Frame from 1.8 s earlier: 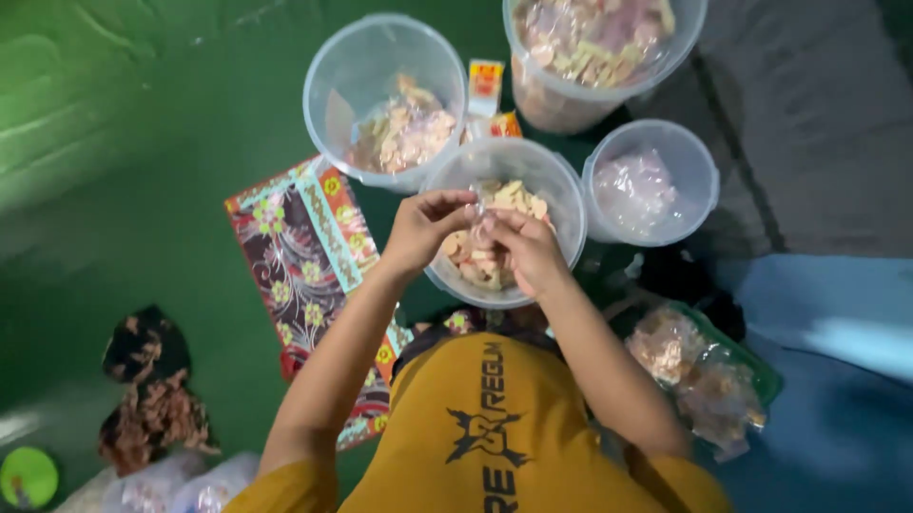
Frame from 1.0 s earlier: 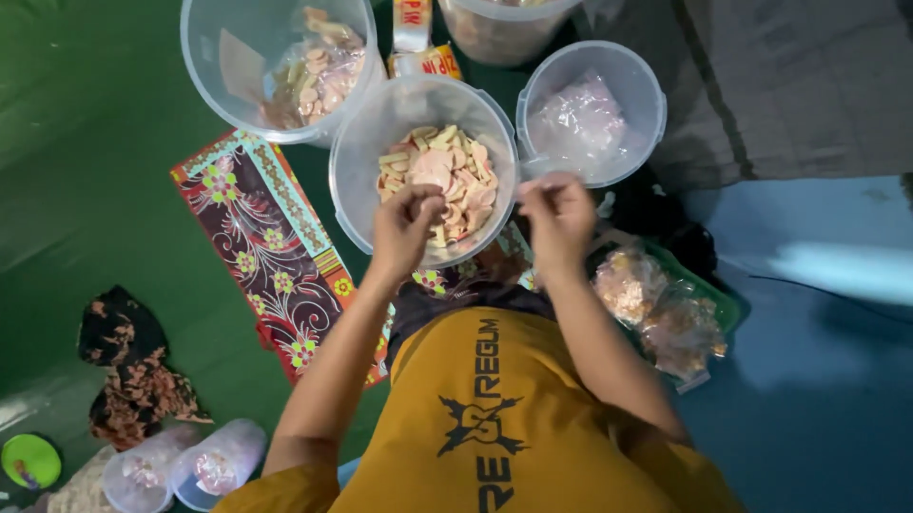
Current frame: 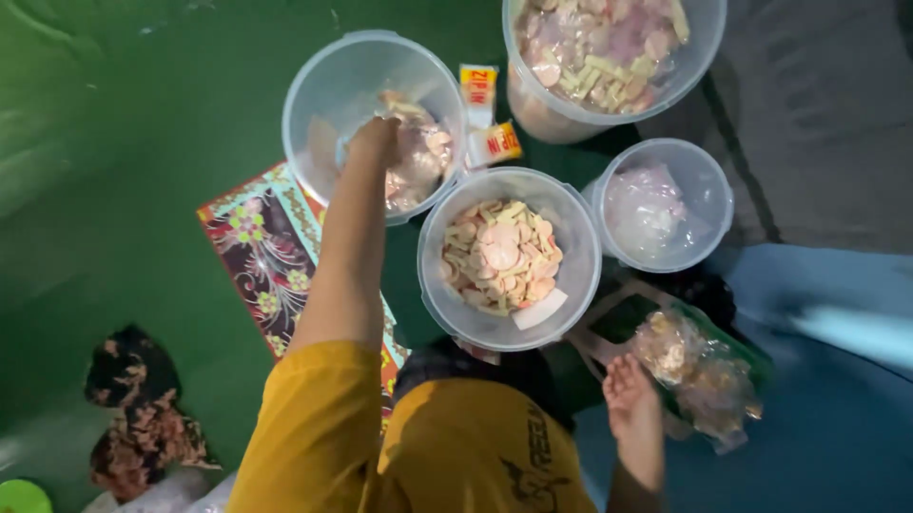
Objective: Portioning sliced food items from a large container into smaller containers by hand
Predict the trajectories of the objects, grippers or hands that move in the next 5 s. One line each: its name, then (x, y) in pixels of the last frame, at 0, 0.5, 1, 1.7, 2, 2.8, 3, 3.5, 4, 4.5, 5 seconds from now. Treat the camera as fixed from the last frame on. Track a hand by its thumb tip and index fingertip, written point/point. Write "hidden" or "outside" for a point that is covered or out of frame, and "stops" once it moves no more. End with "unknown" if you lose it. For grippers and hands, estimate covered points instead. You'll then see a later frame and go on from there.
small clear zip bag of sliced food: (404, 114) (403, 133) (514, 308) (505, 330) (487, 328) (482, 277) (531, 256) (643, 231) (627, 206) hidden hidden
small clear zip bag of sliced food: hidden hidden hidden hidden hidden hidden hidden hidden hidden (398, 123) (411, 147)
left hand: (394, 153)/(397, 129) (395, 139)/(405, 135) (520, 333)/(522, 308) (504, 323)/(501, 324) (477, 328)/(474, 320) (441, 326)/(433, 318) (430, 331)/(423, 324) (425, 329)/(417, 323) (391, 239)/(379, 236) (385, 124)/(392, 123) (407, 156)/(411, 151)
right hand: (633, 363)/(628, 358) (606, 326)/(608, 319) (524, 275)/(523, 271) (503, 314)/(502, 314) (495, 329)/(504, 337) (525, 261)/(525, 256) (551, 249)/(552, 243) (633, 248)/(627, 232) (612, 219)/(619, 197) (604, 414)/(612, 389) (511, 348)/(528, 287)

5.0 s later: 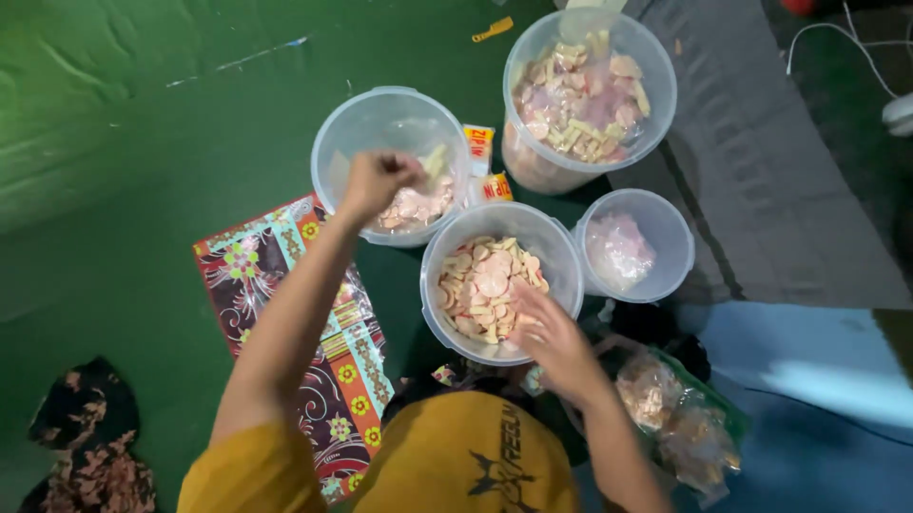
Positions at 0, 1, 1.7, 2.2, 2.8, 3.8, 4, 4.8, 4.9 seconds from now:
small clear zip bag of sliced food: (427, 170) (510, 297) (517, 341) (508, 338) (638, 349) (562, 352) (533, 331) (521, 350) (530, 348)
left hand: (422, 177)/(426, 173) (503, 312)/(488, 295) (512, 336)/(514, 337) (502, 331)/(500, 324) (599, 250)/(593, 245) (546, 342)/(546, 338) (517, 333)/(517, 332) (529, 355)/(525, 353) (534, 352)/(530, 353)
right hand: (510, 338)/(525, 286) (523, 296)/(525, 285) (522, 329)/(517, 326) (530, 323)/(528, 319) (656, 336)/(655, 331) (540, 349)/(541, 326) (539, 326)/(555, 311) (528, 342)/(526, 346) (534, 343)/(533, 346)

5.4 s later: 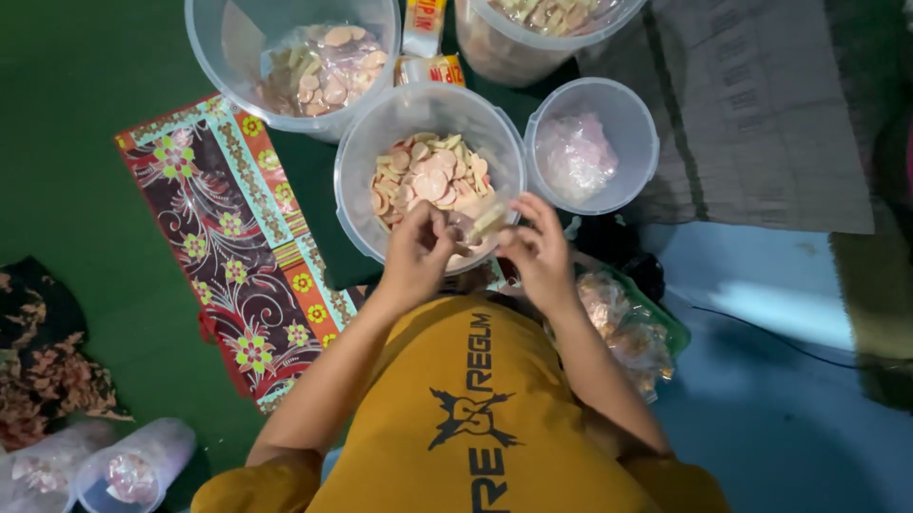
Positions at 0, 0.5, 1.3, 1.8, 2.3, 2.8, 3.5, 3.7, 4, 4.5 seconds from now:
small clear zip bag of sliced food: (479, 225) (440, 179) hidden hidden hidden hidden hidden hidden hidden hidden
small clear zip bag of sliced food: hidden hidden hidden (349, 67) (329, 108) (428, 250) (462, 234) (467, 214) (445, 182) (598, 155)
left hand: (454, 227)/(444, 234) (391, 212)/(381, 212) (300, 50)/(294, 32) (321, 53)/(326, 55) (323, 111)/(327, 116) (411, 252)/(407, 253) (422, 228)/(417, 226) (410, 232)/(400, 220) (369, 235)/(363, 225) (305, 190)/(296, 183)
right hand: (503, 234)/(523, 197) (466, 186)/(468, 172) (551, 231)/(554, 225) (538, 299)/(538, 296) (426, 227)/(428, 208) (414, 246)/(413, 244) (475, 226)/(468, 217) (495, 209)/(492, 197) (427, 183)/(427, 176) (561, 195)/(563, 186)

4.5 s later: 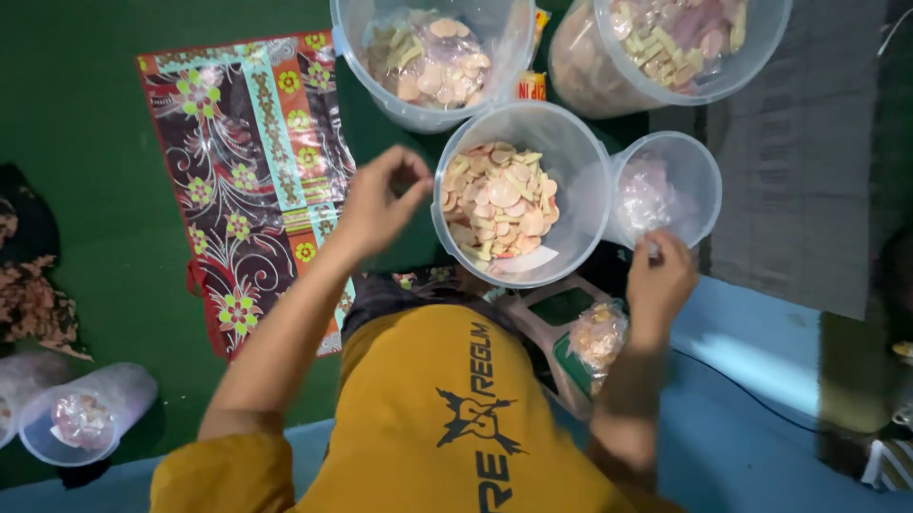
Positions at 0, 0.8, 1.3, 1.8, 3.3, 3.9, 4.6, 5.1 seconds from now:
small clear zip bag of sliced food: hidden hidden (410, 61) (409, 110) (579, 277) (572, 266) (498, 238) (520, 237)
small clear zip bag of sliced food: hidden hidden hidden (472, 139) (480, 203) (505, 67) hidden hidden
left hand: (435, 188)/(429, 180) (432, 113)/(441, 51) (413, 59)/(432, 49) (427, 137)/(429, 100) (463, 212)/(475, 189) (494, 120)/(474, 62) (515, 268)/(506, 255) (503, 227)/(498, 223)
right hand: (646, 241)/(652, 234) (582, 341)/(586, 334) (598, 312)/(602, 302) (511, 206)/(561, 150) (594, 254)/(596, 252) (582, 246)/(587, 244) (516, 248)/(516, 248) (532, 242)/(543, 237)

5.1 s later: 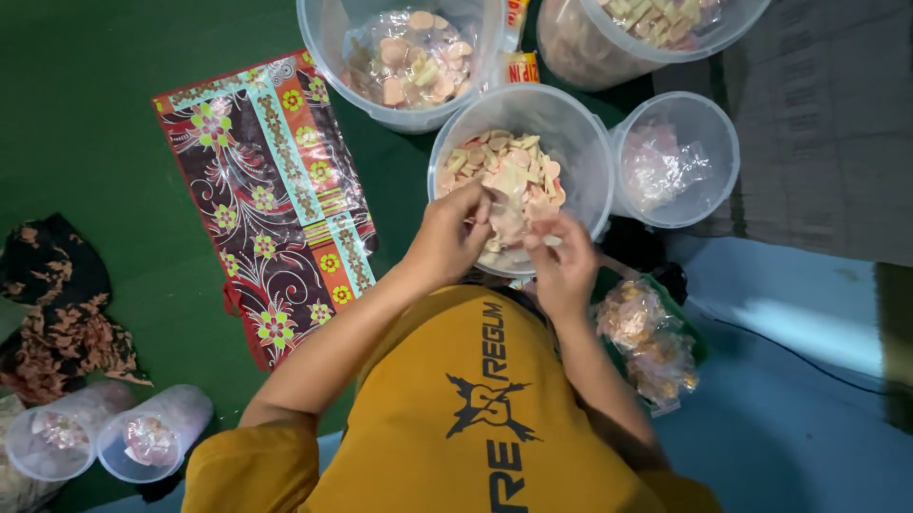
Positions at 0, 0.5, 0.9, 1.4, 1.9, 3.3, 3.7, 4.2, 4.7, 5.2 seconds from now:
small clear zip bag of sliced food: (514, 228) (539, 185) (598, 170) (675, 163) (675, 163) hidden hidden hidden hidden hidden
small clear zip bag of sliced food: hidden hidden hidden hidden hidden (483, 229) (476, 216) (485, 225) (518, 218) (515, 183)
left hand: (493, 221)/(486, 217) (478, 200)/(468, 191) (434, 198)/(423, 193) (392, 45)/(393, 12) (373, 25)/(384, 17) (478, 224)/(474, 226) (479, 234)/(466, 233) (451, 220)/(450, 229) (472, 233)/(471, 222) (466, 225)/(459, 210)
right hand: (525, 232)/(537, 226) (598, 196)/(601, 183) (631, 183)/(644, 171) (675, 238)/(702, 232) (632, 287)/(645, 274) (496, 222)/(497, 217) (486, 221)/(486, 228) (502, 209)/(507, 182) (543, 204)/(538, 198) (568, 156)/(570, 152)

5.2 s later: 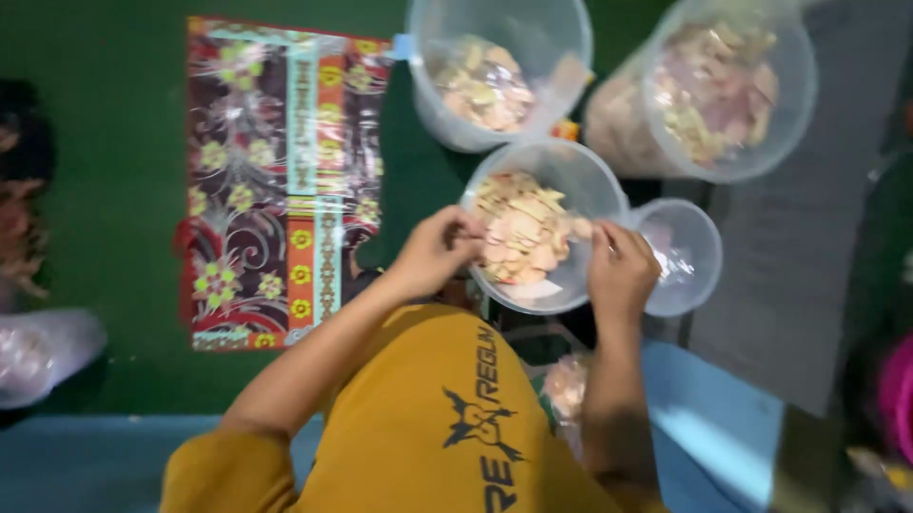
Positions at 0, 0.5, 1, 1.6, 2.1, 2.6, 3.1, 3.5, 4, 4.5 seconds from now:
small clear zip bag of sliced food: (542, 231) (602, 248) (679, 321) (564, 282) (520, 296) (527, 287) (528, 280) (539, 288) (539, 245) (670, 261)
left hand: (485, 250)/(483, 235) (482, 254)/(477, 242) (482, 250)/(476, 242) (563, 284)/(566, 277) (541, 283)/(538, 285) (527, 285)/(521, 284) (516, 283)/(523, 263) (532, 270)/(540, 266) (500, 234)/(498, 222) (486, 117)/(481, 106)
right hand: (594, 226)/(598, 222) (630, 255)/(638, 250) (713, 297)/(721, 298) (596, 278)/(615, 260) (526, 279)/(535, 276) (531, 277)/(532, 272) (530, 290)/(528, 292) (569, 286)/(569, 272) (577, 256)/(585, 250) (667, 304)/(695, 309)

